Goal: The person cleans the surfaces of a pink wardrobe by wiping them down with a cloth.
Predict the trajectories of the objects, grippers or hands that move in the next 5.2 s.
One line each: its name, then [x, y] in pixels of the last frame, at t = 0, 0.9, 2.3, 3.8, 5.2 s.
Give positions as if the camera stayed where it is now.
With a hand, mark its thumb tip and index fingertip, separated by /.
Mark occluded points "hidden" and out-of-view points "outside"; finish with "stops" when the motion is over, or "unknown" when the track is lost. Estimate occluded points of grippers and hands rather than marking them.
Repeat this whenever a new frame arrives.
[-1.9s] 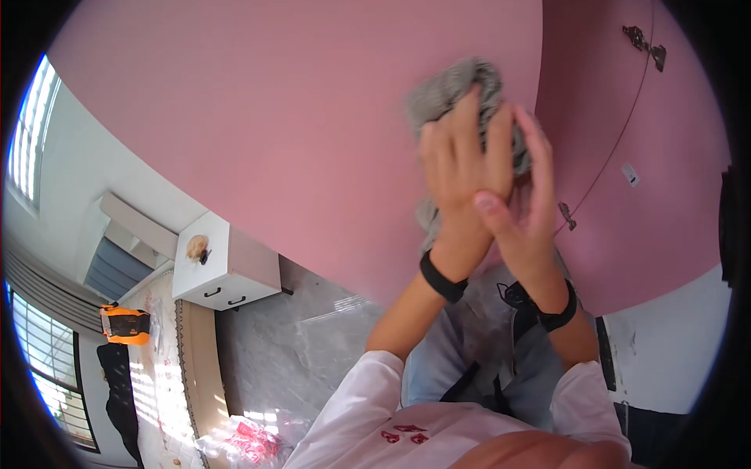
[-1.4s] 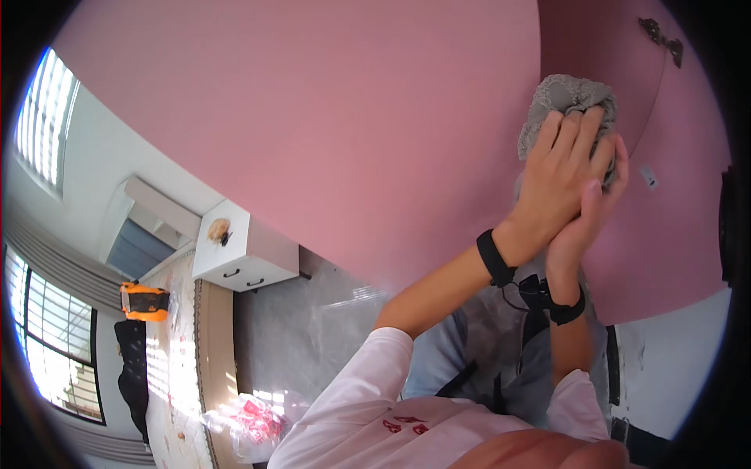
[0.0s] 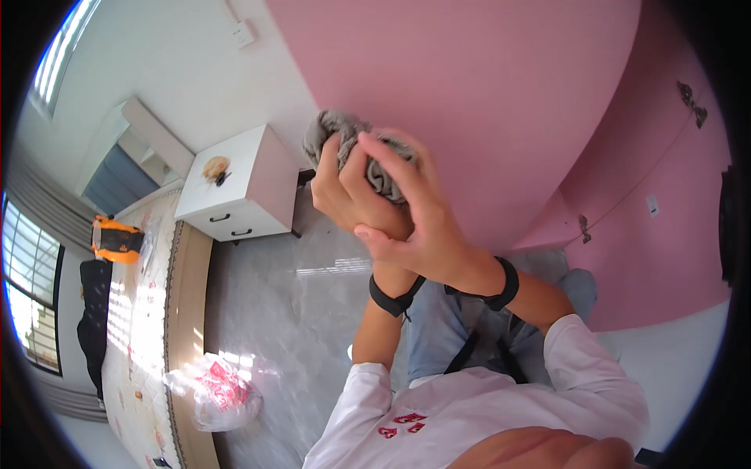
gray cleaning cloth: [358, 150] [606, 152] [427, 142] [389, 157] [574, 153]
left hand: [403, 137]/[388, 120] [620, 184]/[626, 171] [455, 153]/[445, 133] [416, 170]/[405, 155] [595, 170]/[599, 164]
right hand: [361, 223]/[370, 132] [619, 183]/[627, 167] [424, 205]/[448, 138] [385, 207]/[408, 150] [588, 181]/[609, 163]

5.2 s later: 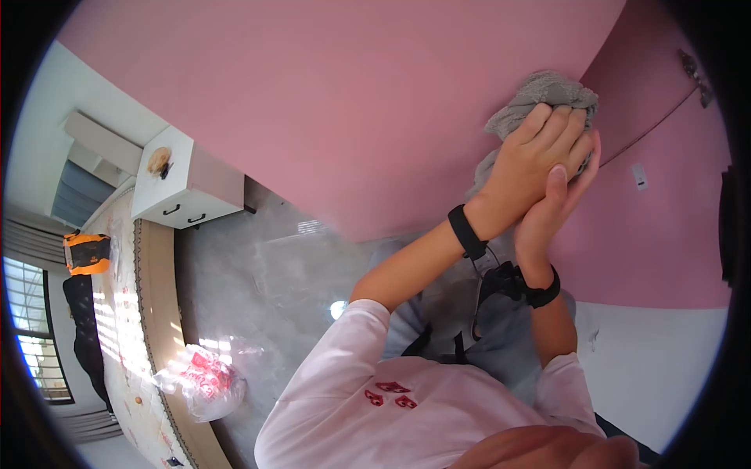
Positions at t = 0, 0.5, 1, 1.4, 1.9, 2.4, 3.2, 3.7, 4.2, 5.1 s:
gray cleaning cloth: [542, 115] [367, 114] [217, 227] [340, 123] [543, 124] [531, 158] [508, 178] [503, 181] [502, 183] [491, 191]
left hand: [572, 139]/[577, 132] [407, 142]/[400, 126] [253, 225]/[231, 218] [385, 150]/[369, 127] [569, 157]/[577, 138] [541, 189]/[554, 178] [501, 193]/[526, 190] [495, 197]/[522, 197] [493, 199]/[519, 201] [482, 206]/[506, 206]
right hand: [560, 158]/[591, 130] [359, 182]/[426, 110] [248, 267]/[220, 230] [341, 239]/[386, 161] [526, 175]/[575, 150] [517, 188]/[555, 176] [541, 182]/[549, 177] [537, 129]/[541, 124] [566, 135]/[562, 133] [558, 159]/[547, 137]

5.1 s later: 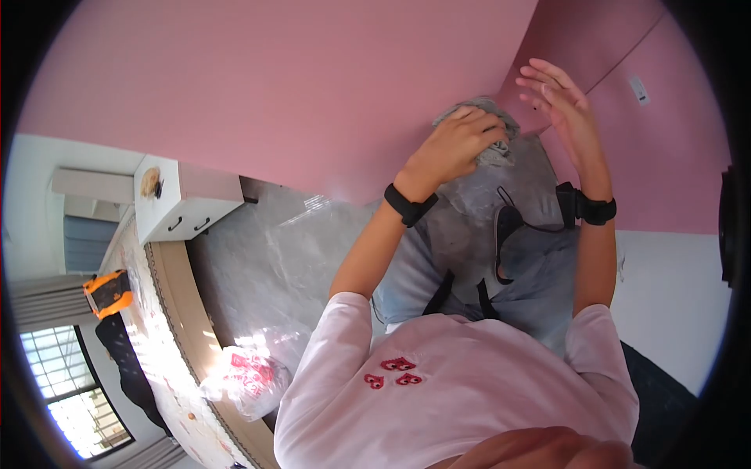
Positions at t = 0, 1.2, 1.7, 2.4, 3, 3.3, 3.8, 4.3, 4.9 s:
gray cleaning cloth: [481, 127] [276, 124] [279, 131] outside [190, 174] outside [516, 59] [373, 142] [292, 237]
left hand: [476, 144]/[501, 140] [317, 114]/[310, 109] [334, 122]/[313, 114] [524, 15]/outside [264, 135]/[235, 123] outside [536, 92]/[546, 71] [381, 161]/[396, 145] [283, 234]/[276, 216]
right hand: [546, 80]/[529, 59] [383, 128]/[350, 105] [385, 164]/[347, 148] [486, 12]/outside [210, 212]/[160, 209] outside [520, 93]/[550, 63] [440, 155]/[419, 113] [496, 95]/[430, 101]

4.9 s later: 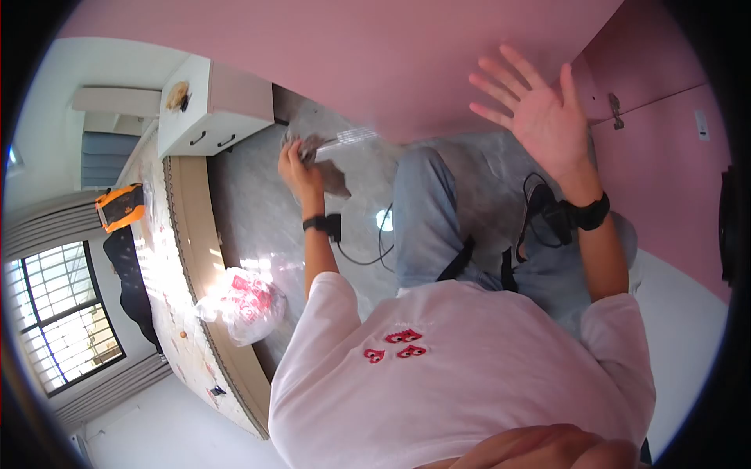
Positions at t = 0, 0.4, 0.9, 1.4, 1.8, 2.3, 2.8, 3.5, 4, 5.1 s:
gray cleaning cloth: [317, 162] [371, 140] [478, 82] [337, 136] [320, 207] [328, 270] [310, 290] [318, 371] [310, 386] [318, 168]
left hand: [308, 157]/[304, 137] [401, 151]/[398, 140] [485, 102]/[504, 92] [343, 142]/[346, 126] [317, 205]/[306, 195] [321, 265]/[312, 261] [300, 297]/[288, 296] [303, 380]/[295, 387] [290, 398]/[289, 396] [289, 151]/[243, 143]
right hand: [569, 60]/[497, 45] [576, 76]/[515, 65] [565, 79]/[539, 76] [547, 69]/[480, 67] [550, 67]/[468, 61] [537, 129]/[527, 116] [492, 76]/[474, 67] [503, 63]/[477, 46] [495, 70]/[472, 53] [392, 45]/[347, 76]

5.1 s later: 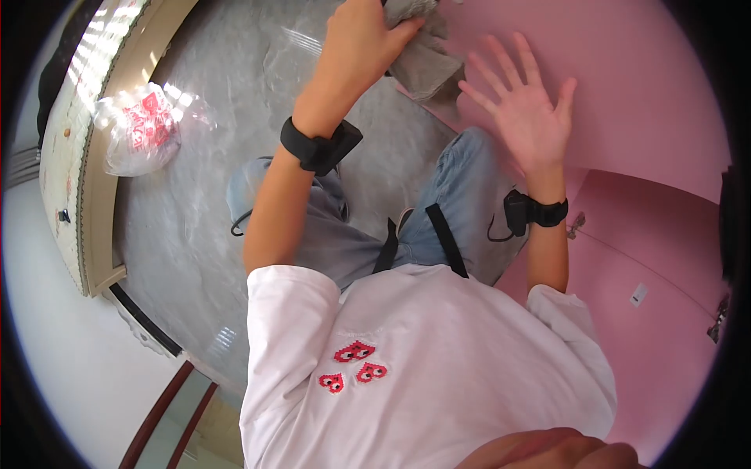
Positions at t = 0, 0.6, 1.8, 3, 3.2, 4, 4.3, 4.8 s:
gray cleaning cloth: [422, 53] [402, 101] [457, 82] [428, 102] [414, 104] [401, 103] [406, 108] [426, 102]
left hand: [418, 15]/outside [418, 85]/[411, 50] [426, 52]/[421, 20] [418, 42]/[424, 32] [422, 51]/[425, 41] [391, 27]/[391, 28] [360, 4]/[365, 1] [408, 79]/[411, 58]
right hand: [580, 70]/[510, 32] [572, 66]/[520, 10] [506, 5]/outside [487, 11]/outside [467, 11]/outside [443, 12]/outside [448, 12]/outside [480, 13]/outside

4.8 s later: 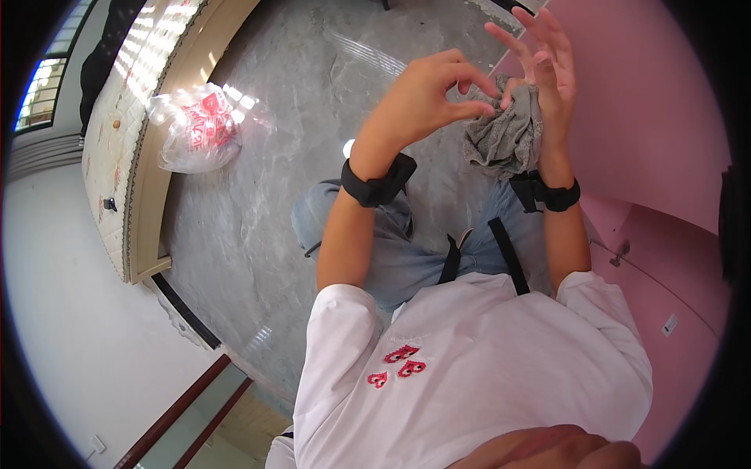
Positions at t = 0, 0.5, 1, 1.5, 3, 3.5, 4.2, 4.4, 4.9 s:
gray cleaning cloth: [505, 130] [510, 130] [514, 132] [519, 150] [507, 128] [496, 154] [505, 172] [509, 161] [486, 132]
left hand: [489, 108]/[491, 89] [497, 105]/[495, 98] [355, 25]/[369, 26] [444, 48]/[451, 46] [505, 139]/[517, 111] [483, 151]/[497, 152] [492, 168]/[505, 172] [502, 165]/[514, 156] [479, 117]/[491, 93]
right hand: [553, 57]/[546, 12] [557, 57]/[550, 18] [560, 63]/[564, 39] [561, 88]/[561, 62] unknown

